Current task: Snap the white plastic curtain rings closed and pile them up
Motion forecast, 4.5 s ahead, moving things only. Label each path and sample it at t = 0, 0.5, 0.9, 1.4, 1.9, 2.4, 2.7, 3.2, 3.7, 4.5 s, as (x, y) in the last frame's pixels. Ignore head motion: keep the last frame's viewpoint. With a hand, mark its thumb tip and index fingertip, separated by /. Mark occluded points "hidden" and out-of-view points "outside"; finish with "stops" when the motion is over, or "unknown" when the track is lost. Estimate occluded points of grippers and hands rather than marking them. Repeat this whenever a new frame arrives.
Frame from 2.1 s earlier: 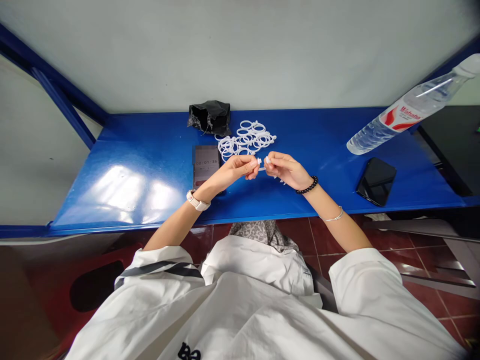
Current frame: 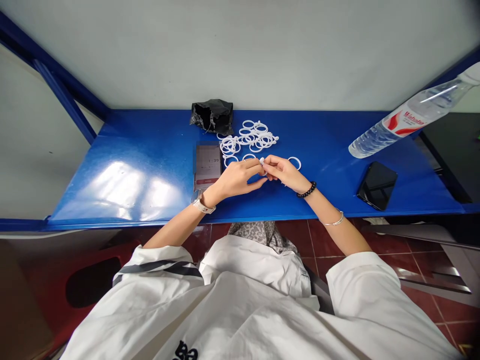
white plastic curtain ring: (263, 165) (264, 169) (265, 172) (264, 174) (268, 169) (277, 155) (290, 157) stops
white plastic curtain ring: (249, 159) (249, 159) (249, 159) (249, 159) (249, 159) (249, 159) (250, 160) (261, 166) (260, 167) (264, 168)
left hand: (264, 175)/(260, 178) (268, 165)/(260, 175) (269, 168)/(254, 179) (266, 170)/(252, 182) (263, 169)/(252, 179) (255, 154)/(257, 149) (251, 166)/(250, 164) (260, 170)/(259, 172) (260, 170)/(257, 169) (263, 169)/(261, 172)
right hand: (261, 165)/(265, 171) (264, 164)/(264, 172) (267, 167)/(273, 177) (270, 171)/(274, 181) (280, 167)/(283, 177) (273, 150)/(276, 161) (288, 152)/(290, 159) (279, 155)/(276, 157) (264, 168)/(263, 172) (266, 169)/(268, 172)

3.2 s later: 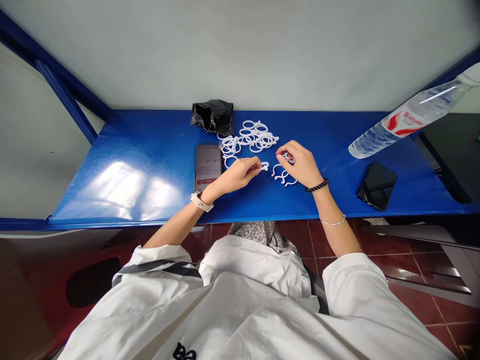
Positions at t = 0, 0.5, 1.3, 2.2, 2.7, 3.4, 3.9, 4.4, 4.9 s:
white plastic curtain ring: (262, 166) (261, 167) (265, 168) (268, 158) (284, 153) stops
white plastic curtain ring: (231, 162) (231, 162) (231, 162) (233, 161) (233, 161) (260, 160) (267, 171) stops
left hand: (260, 171)/(259, 173) (261, 170)/(258, 169) (263, 170)/(261, 172) (261, 162)/(263, 156) (238, 165)/(237, 167) (261, 157)/(252, 165) (267, 170)/(263, 180) (271, 175)/(258, 186) (270, 171)/(255, 182)
right hand: (279, 156)/(276, 158) (264, 169)/(263, 172) (266, 169)/(268, 172) (271, 158)/(272, 165) (286, 155)/(288, 160) (271, 160)/(267, 161) (260, 173)/(264, 174) stops

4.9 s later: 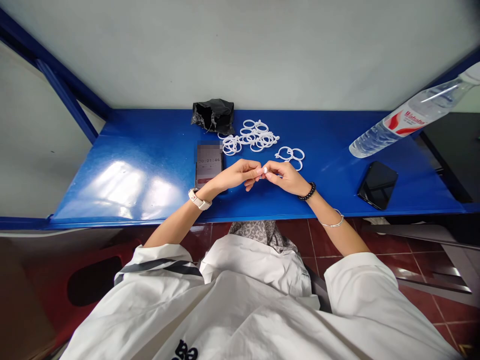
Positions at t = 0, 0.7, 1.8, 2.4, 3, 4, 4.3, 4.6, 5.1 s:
white plastic curtain ring: (265, 172) (267, 179) (270, 172) (290, 154) (289, 153) (290, 153) (290, 153) (290, 153) hidden
white plastic curtain ring: hidden hidden hidden (232, 148) (233, 152) (265, 169) (264, 168) (263, 171) (266, 174)
left hand: (270, 170)/(256, 181) (270, 179)/(254, 188) (265, 172)/(251, 183) (234, 152)/(232, 148) (233, 157)/(234, 159) (265, 169)/(260, 179) (269, 169)/(263, 172) (272, 174)/(262, 176) (266, 175)/(252, 178)
right hand: (264, 174)/(264, 177) (270, 179)/(267, 187) (274, 170)/(275, 182) (293, 151)/(290, 156) (291, 151)/(291, 157) (262, 170)/(258, 168) (264, 165)/(265, 169) (265, 171)/(268, 176) (272, 167)/(284, 174)

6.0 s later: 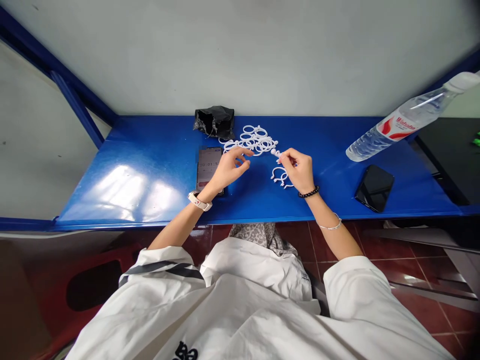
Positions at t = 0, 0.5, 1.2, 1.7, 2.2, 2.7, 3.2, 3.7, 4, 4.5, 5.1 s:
white plastic curtain ring: hidden (235, 155) (263, 159) (258, 158) (258, 156) (258, 176) (262, 171) (263, 170) (263, 170) (264, 169) (264, 164)
left hand: (249, 161)/(254, 157) (234, 162)/(236, 163) (265, 163)/(261, 170) (260, 157)/(257, 166) (259, 157)/(259, 162) (267, 171)/(260, 179) (265, 169)/(259, 178) (264, 166)/(259, 174) (264, 166)/(259, 174) (261, 165)/(256, 173) (261, 158)/(255, 170)
right hand: (281, 154)/(281, 165) (291, 153)/(291, 162) (264, 165)/(263, 161) (270, 153)/(270, 161) (263, 151)/(258, 157) (263, 172)/(263, 177) (264, 169)/(263, 174) (264, 166)/(264, 171) (266, 167)/(265, 171) (267, 162)/(273, 171) (269, 159)/(273, 168)

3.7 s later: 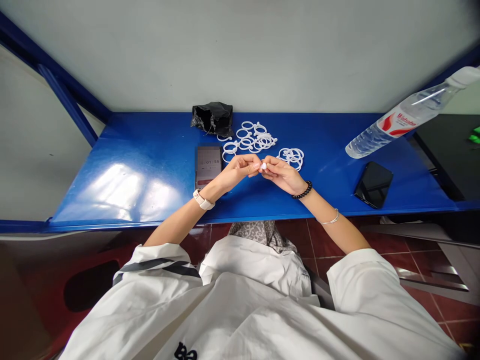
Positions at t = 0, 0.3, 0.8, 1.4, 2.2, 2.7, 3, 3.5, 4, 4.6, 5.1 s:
white plastic curtain ring: (263, 168) (263, 168) (264, 167) (264, 162) (296, 153) hidden hidden hidden hidden hidden hidden
white plastic curtain ring: hidden hidden hidden hidden (248, 162) (262, 164) (262, 166) (262, 166) (263, 166) (265, 166) (269, 157)
left hand: (264, 164)/(259, 172) (265, 164)/(259, 173) (261, 163)/(256, 171) (261, 156)/(255, 168) (247, 166)/(248, 169) (261, 165)/(260, 166) (260, 166)/(261, 165) (260, 163)/(260, 164) (259, 163)/(256, 170) (258, 162)/(259, 166) (255, 157)/(254, 156)
right hand: (264, 164)/(264, 169) (266, 165)/(265, 170) (268, 160)/(273, 169) (269, 157)/(274, 166) (299, 147)/(297, 153) (261, 168)/(259, 164) (263, 165)/(261, 161) (263, 163)/(261, 162) (264, 162)/(259, 161) (268, 159)/(258, 161) (270, 154)/(268, 154)

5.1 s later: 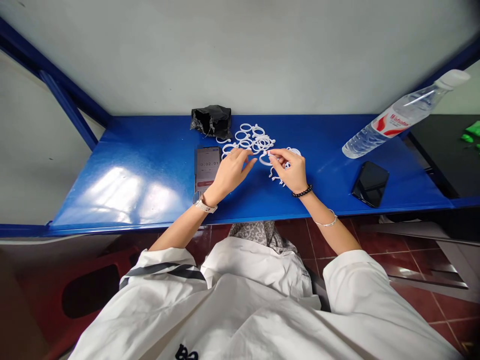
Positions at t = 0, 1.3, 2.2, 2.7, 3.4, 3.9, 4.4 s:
white plastic curtain ring: (227, 157) (257, 166) (267, 165) (292, 151) hidden hidden hidden
white plastic curtain ring: hidden (240, 157) (240, 157) (240, 158) (261, 168) (262, 172) (264, 173)
left hand: (254, 159)/(252, 157) (264, 166)/(257, 174) (262, 160)/(263, 171) (242, 167)/(242, 164) (267, 173)/(257, 175) (267, 168)/(260, 180) (267, 164)/(257, 179)
right hand: (269, 155)/(266, 155) (259, 165)/(260, 170) (268, 160)/(277, 169) (289, 146)/(291, 156) (260, 167)/(263, 172) (263, 170)/(269, 177) (263, 167)/(274, 178)

